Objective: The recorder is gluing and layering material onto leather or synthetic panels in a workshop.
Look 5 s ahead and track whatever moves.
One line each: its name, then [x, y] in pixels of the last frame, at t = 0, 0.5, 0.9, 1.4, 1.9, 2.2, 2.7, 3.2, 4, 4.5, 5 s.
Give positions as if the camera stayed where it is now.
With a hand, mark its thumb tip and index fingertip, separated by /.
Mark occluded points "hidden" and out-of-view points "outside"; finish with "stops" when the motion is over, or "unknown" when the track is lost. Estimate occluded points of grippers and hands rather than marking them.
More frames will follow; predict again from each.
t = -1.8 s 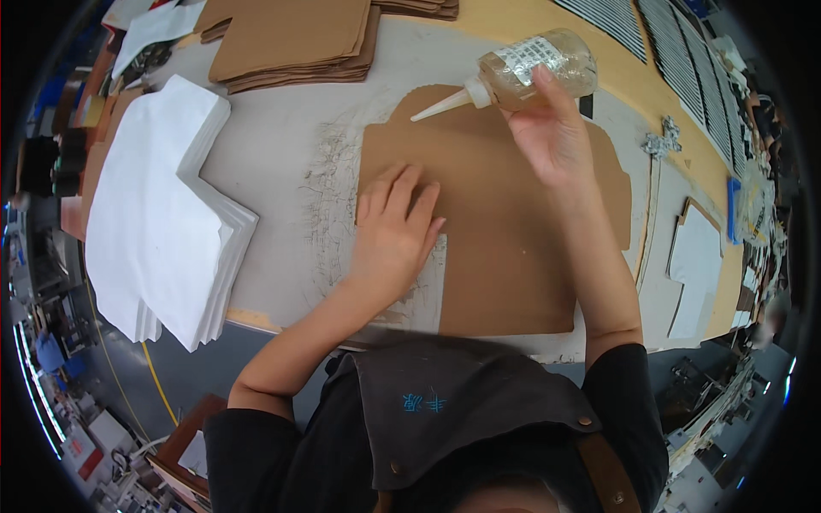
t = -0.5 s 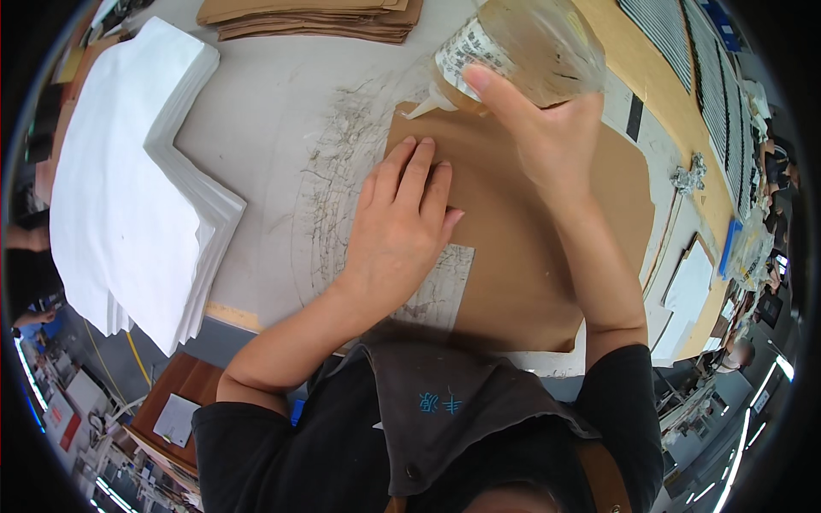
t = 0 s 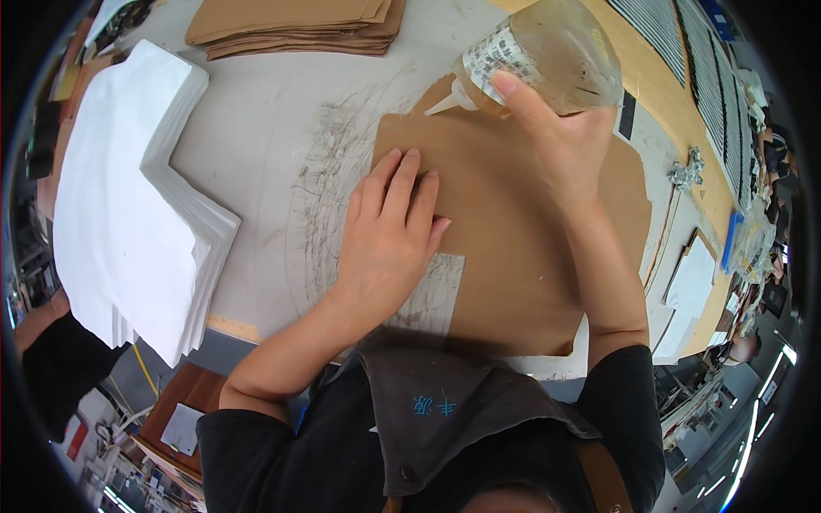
clear glue squeeze bottle: [536, 64] [554, 53] [578, 56] [624, 88] [671, 136] [688, 157] [697, 185] [700, 211] [697, 211] [700, 224] [700, 228]
left hand: [432, 222]/[432, 176] [431, 225]/[430, 180] [424, 223]/[428, 179] [413, 219]/[420, 176] [404, 212]/[407, 171] [393, 204]/[400, 168] [387, 203]/[395, 166] [385, 200]/[391, 163] stops
right hand: [499, 77]/[518, 60] [522, 61]/[542, 47] [547, 56]/[565, 46] [597, 83]/[610, 72] [649, 128]/[664, 119] [671, 147]/[685, 138] [686, 175]/[695, 168] [689, 204]/[699, 198] [687, 201]/[694, 194] [691, 216]/[701, 206] [697, 223]/[704, 211]

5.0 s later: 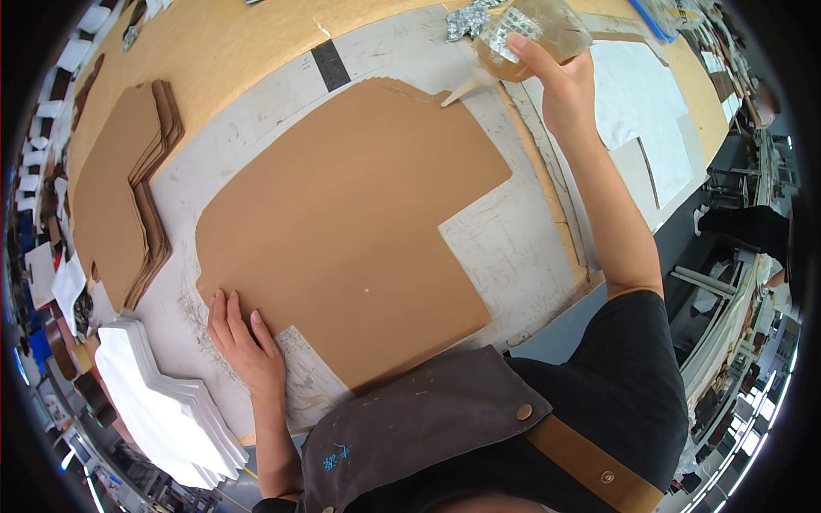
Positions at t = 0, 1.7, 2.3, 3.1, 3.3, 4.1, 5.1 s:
clear glue squeeze bottle: [531, 37] [580, 90] [610, 163] [567, 167] [550, 168] [559, 191] [303, 162]
right hand: [512, 40]/[518, 15] [564, 96]/[566, 65] [613, 160]/[611, 142] [564, 169]/[570, 148] [548, 171]/[554, 142] [549, 201]/[562, 157] [310, 155]/[293, 140]

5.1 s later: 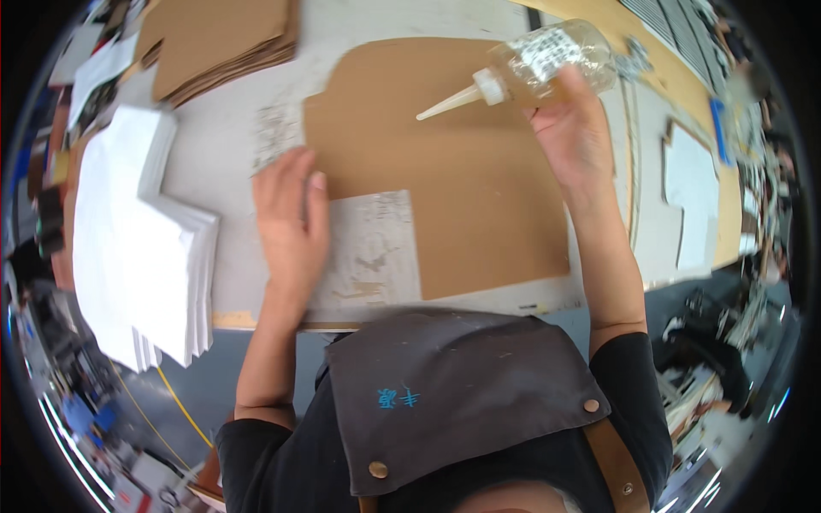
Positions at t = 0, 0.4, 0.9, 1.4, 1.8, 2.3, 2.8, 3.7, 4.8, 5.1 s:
clear glue squeeze bottle: [549, 64] [396, 30] [378, 48] [365, 94] [376, 110] [443, 108] [493, 110] [501, 209] [603, 252] [626, 250]
left hand: [312, 177]/[306, 155] [329, 211]/[325, 190] [321, 208]/[318, 192] [269, 201]/[280, 188] [277, 197]/[286, 181] [324, 200]/[315, 176] [354, 210]/[343, 174] [346, 192]/[338, 161] [331, 186]/[328, 153] [322, 186]/[320, 153]
right hand: [574, 65]/[543, 47] [380, 31]/[392, 14] [367, 49]/[373, 34] [352, 103]/[358, 82] [346, 158]/[384, 71] [411, 150]/[449, 67] [472, 134]/[490, 83] [483, 233]/[493, 177] [570, 274]/[619, 217] [599, 267]/[644, 221]

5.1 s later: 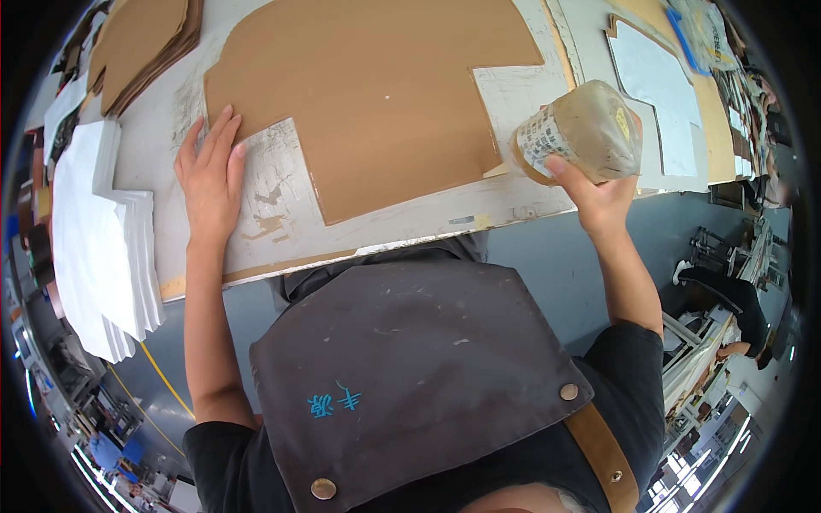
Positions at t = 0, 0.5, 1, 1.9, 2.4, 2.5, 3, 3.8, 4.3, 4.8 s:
clear glue squeeze bottle: [575, 136] [592, 121] [435, 11] [501, 35] outside outside [344, 14] outside outside outside
left hand: [238, 146]/[235, 118] [233, 151]/[231, 122] [253, 154]/[244, 125] [252, 156]/[244, 126] [254, 157]/[245, 128] [256, 158]/[247, 129] [257, 161]/[252, 128] [272, 168]/[260, 133] [279, 170]/[262, 136] [279, 172]/[263, 137]
right hand: [542, 161]/[590, 101] [576, 133]/[596, 93] [463, 16]/[460, 5] [510, 43]/[521, 22] outside outside [368, 33]/[383, 10] outside [245, 9]/outside outside

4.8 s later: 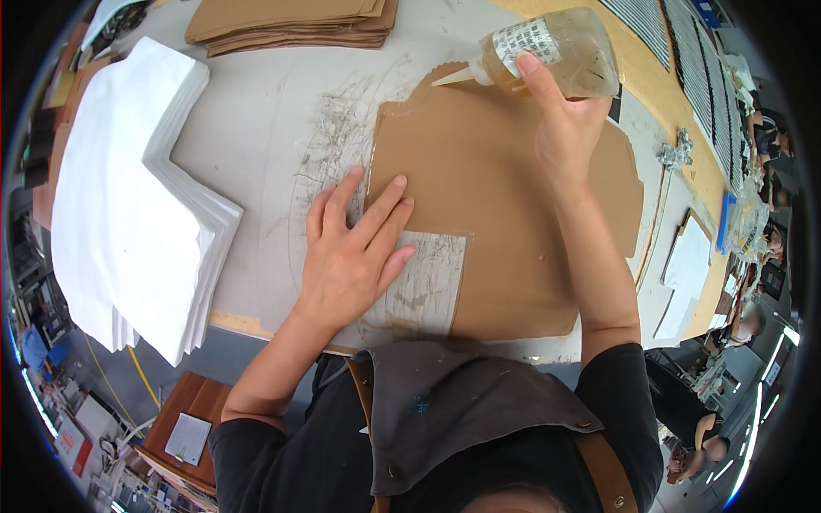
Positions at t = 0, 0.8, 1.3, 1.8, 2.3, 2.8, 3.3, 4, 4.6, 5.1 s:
clear glue squeeze bottle: [546, 55] [604, 117] [648, 287] [652, 315] [652, 315] [652, 315] hidden hidden hidden hidden
white T-shaped lining sheet: [113, 195] [113, 195] [113, 195] [118, 216] [116, 231] [107, 244] [111, 229] [141, 191] [117, 208] [123, 201]
left hand: [404, 249]/[402, 205] [402, 246]/[400, 203] [277, 228]/[267, 200] [203, 224]/[198, 218] [182, 226]/[182, 230] [189, 232]/[178, 223] [168, 311]/[159, 303] [87, 219]/[84, 216] [87, 219]/[78, 219] [86, 216]/[74, 213]
right hand: [522, 58]/[545, 38] [633, 104]/[583, 86] [642, 280]/[672, 256] [529, 193]/[539, 148] [246, 238]/[225, 214] [192, 240]/[125, 182] [165, 185]/[188, 168] [100, 138]/[80, 120] [168, 250]/[159, 269] [153, 238]/[133, 234]

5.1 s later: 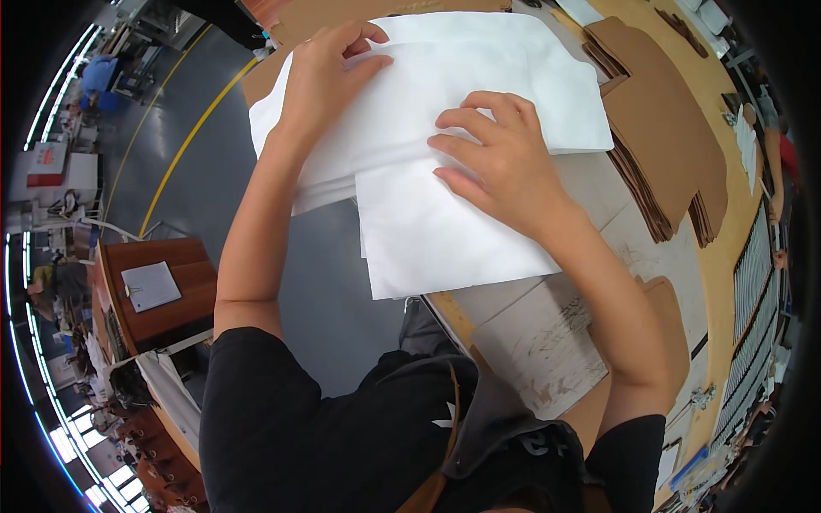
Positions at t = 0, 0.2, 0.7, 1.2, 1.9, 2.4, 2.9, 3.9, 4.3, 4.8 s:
white T-shaped lining sheet: [430, 103] [428, 102] [431, 92] [431, 100] [441, 99] [446, 93] [443, 90] [671, 369] [660, 381] [657, 376]
left hand: [385, 62]/[376, 42] [385, 58]/[379, 37] [416, 156]/[419, 136] [333, 173]/[360, 137] [250, 177]/[256, 157] [248, 147]/[254, 126] [253, 105]/[268, 101] [631, 284]/[650, 268] [625, 294]/[638, 279] [627, 294]/[638, 280]
right hand: [449, 171]/[445, 147] [446, 159]/[443, 150] [445, 144]/[445, 137] [571, 138]/[559, 116] [607, 121]/[597, 111] [587, 107]/[582, 89] [568, 78]/[558, 53] [699, 408]/[714, 398] [675, 423]/[690, 415] [672, 421]/[688, 414]

